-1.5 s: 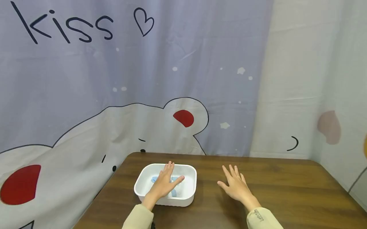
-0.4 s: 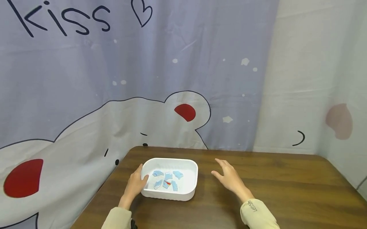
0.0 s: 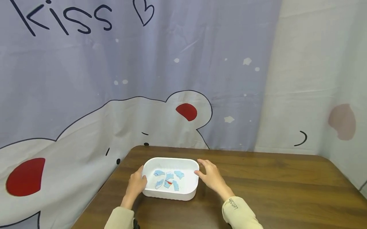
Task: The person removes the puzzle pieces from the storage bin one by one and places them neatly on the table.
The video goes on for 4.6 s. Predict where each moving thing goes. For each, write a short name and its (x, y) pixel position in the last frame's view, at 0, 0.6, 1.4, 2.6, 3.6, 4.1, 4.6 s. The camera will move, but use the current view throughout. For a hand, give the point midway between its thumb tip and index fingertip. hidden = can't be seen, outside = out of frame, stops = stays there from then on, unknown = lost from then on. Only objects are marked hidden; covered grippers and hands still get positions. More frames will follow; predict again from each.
narrow light blue puzzle piece: (176, 186) (176, 186) (176, 188) (175, 185) (187, 171) (193, 163) (210, 175)
right hand: (194, 165) (173, 174) (173, 181) (175, 186) (176, 177) (193, 165) (211, 176)

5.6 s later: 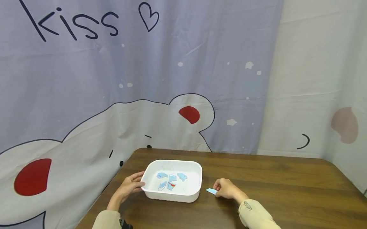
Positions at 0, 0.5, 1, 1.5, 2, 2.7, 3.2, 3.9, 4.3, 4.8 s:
blue puzzle piece with red stripe: (171, 186) (171, 186) (171, 186) (171, 186) (170, 186) (169, 186) (173, 176) (202, 156) (219, 167) (224, 183)
right hand: (213, 192) (211, 185) (185, 168) (170, 179) (169, 185) (170, 187) (172, 176) (200, 158) (218, 168) (223, 184)

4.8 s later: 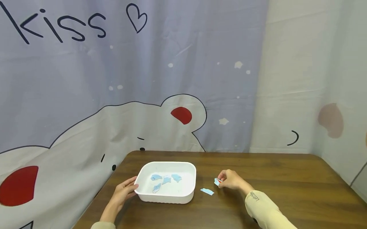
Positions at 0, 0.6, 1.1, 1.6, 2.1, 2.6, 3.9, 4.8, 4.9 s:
blue puzzle piece with red stripe: (217, 182) (219, 189) stops
blue puzzle piece with white edge: (157, 188) (157, 188) (157, 188) (157, 188) (157, 188) (157, 188) (155, 191) (164, 181) (165, 178)
right hand: (217, 183) (218, 189) (216, 185) (191, 170) (156, 177) (153, 183) (156, 191) (162, 179) (163, 176)

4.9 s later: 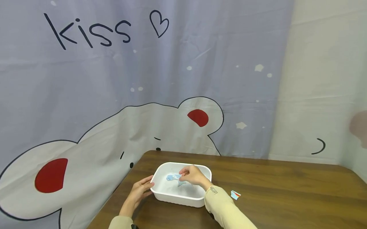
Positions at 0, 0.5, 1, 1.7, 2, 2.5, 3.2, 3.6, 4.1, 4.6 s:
blue puzzle piece with white edge: (179, 178) (208, 167) (242, 184) (247, 197) stops
right hand: (178, 176) (207, 168) (242, 185) (248, 198) (248, 198) (243, 181) (196, 169) (186, 173) (189, 175) (190, 180)

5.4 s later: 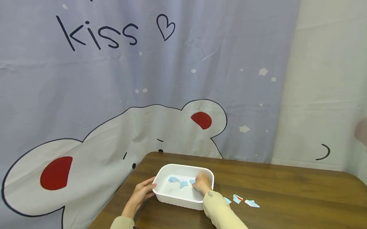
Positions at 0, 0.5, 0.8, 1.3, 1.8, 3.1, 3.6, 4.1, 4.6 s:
large jagged light blue puzzle piece: (193, 182) (191, 171) (193, 167) (222, 162) (257, 182) (267, 204) stops
right hand: (193, 183) (190, 172) (193, 168) (221, 164) (255, 182) (262, 194) (228, 174) (190, 176) (179, 177)

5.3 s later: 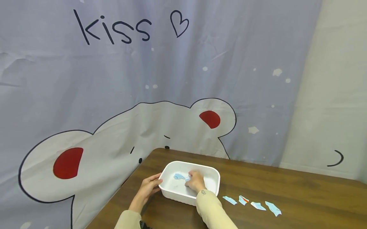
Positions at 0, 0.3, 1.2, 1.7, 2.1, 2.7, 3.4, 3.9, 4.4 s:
squarish light blue puzzle piece: (188, 179) (188, 180) (188, 181) (196, 169) (228, 169) (272, 191) (290, 212) (291, 215) (293, 211)
right hand: (186, 178) (185, 180) (187, 180) (195, 170) (226, 169) (270, 190) (287, 210) (284, 201) (247, 177)

